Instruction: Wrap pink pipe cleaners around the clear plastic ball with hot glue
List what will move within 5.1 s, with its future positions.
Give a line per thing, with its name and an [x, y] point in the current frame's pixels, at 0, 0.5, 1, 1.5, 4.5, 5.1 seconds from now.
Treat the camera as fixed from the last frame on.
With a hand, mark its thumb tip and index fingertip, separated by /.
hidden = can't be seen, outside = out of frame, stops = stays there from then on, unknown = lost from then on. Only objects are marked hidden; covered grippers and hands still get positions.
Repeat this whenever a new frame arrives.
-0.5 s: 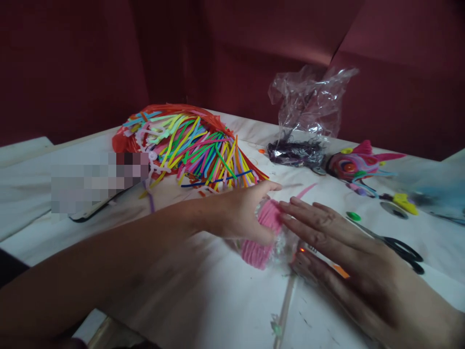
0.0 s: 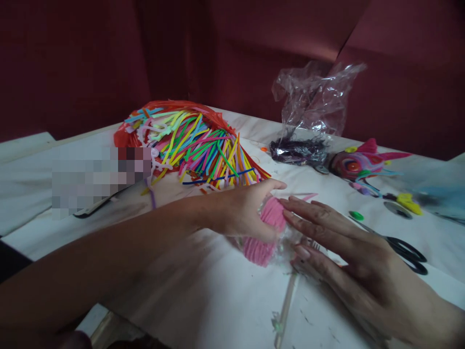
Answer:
clear plastic ball wrapped in pink pipe cleaners: [264, 232] [267, 230] [268, 227] [273, 225] hidden [278, 217]
white hot glue gun: [314, 250] [314, 250] [314, 250] [314, 250] [314, 250] [324, 244]
left hand: [278, 237]/[284, 185] [291, 241]/[291, 190] [279, 249]/[286, 200] [286, 253]/[285, 183] [345, 268]/[336, 217] [354, 276]/[341, 296]
right hand: [307, 248]/[283, 217] [312, 248]/[286, 219] [314, 246]/[288, 213] [342, 236]/[319, 189] unknown

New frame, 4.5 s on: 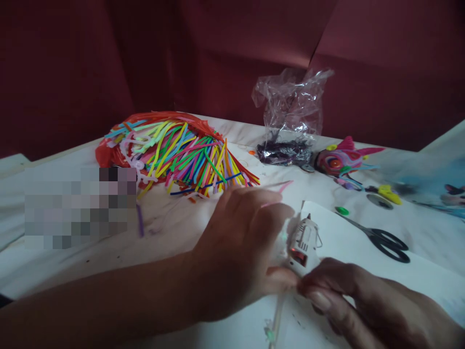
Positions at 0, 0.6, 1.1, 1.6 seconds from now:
white hot glue gun: [302, 248] [309, 245] [317, 244] [313, 246]
left hand: [308, 277]/[295, 226] [312, 285]/[305, 305] [304, 257]/[294, 289] [372, 295]/[298, 299]

